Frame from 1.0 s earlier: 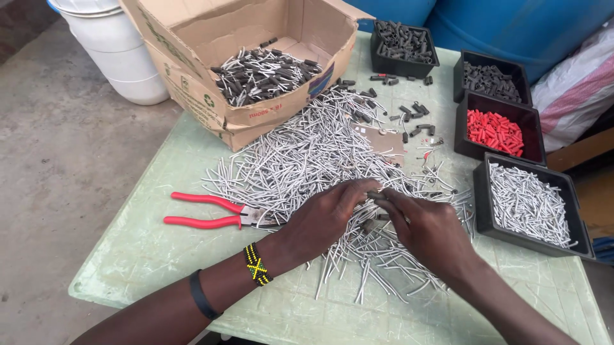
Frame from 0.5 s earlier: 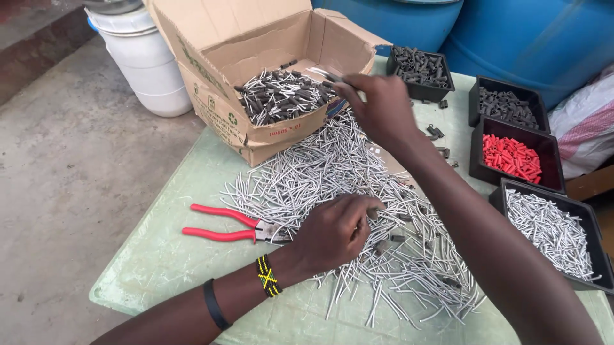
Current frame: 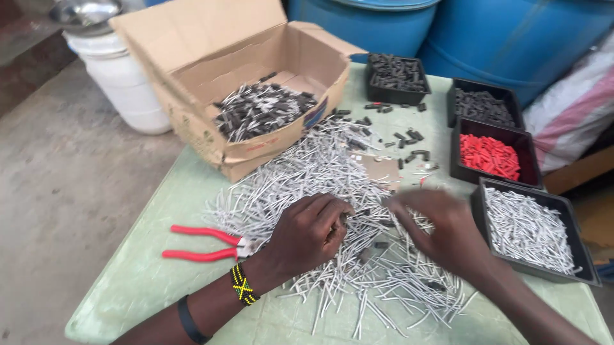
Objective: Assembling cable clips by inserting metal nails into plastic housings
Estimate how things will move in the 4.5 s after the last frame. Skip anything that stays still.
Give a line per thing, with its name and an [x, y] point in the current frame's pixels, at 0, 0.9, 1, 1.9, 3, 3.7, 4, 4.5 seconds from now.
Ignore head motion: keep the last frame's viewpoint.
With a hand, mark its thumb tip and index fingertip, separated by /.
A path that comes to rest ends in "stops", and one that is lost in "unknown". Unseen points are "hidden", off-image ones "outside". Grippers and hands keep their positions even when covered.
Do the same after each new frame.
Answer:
black plastic housing: hidden hidden hidden [389, 190] [373, 211] stops
left hand: [339, 216]/[353, 207] [376, 72]/[380, 78] [374, 73]/[380, 76] [391, 196]/[387, 188] [371, 216]/[373, 204] stops
right hand: [386, 213]/[386, 204] [410, 280]/[405, 251] [408, 279]/[402, 253] [419, 273]/[411, 247] [389, 241]/[381, 239] [404, 219]/[404, 214] [400, 219]/[393, 219] [399, 218]/[396, 218]

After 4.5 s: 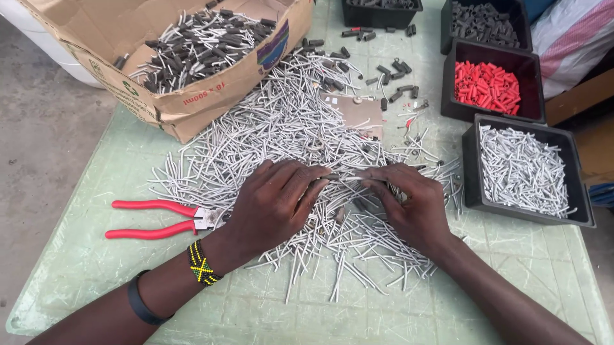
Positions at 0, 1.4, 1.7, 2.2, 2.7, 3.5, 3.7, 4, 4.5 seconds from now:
black plastic housing: [331, 176] [345, 198] [339, 189] [342, 196] hidden hidden hidden hidden hidden
silver metal nail: [352, 178] [353, 198] [356, 193] hidden hidden hidden hidden hidden hidden
left hand: [328, 180]/[328, 169] [337, 200]/[342, 192] [329, 190]/[334, 183] [328, 201]/[333, 194] [203, 43]/outside [315, 69]/[322, 68] [313, 60]/[323, 65] [319, 71]/[327, 69] [334, 129]/[342, 119]
right hand: [365, 179]/[361, 180] [358, 202]/[353, 191] [362, 199]/[352, 181] [353, 207]/[343, 193] [358, 219]/[352, 208] [367, 226]/[354, 221] [368, 222]/[358, 222] [361, 225]/[358, 223] [358, 213]/[358, 206]

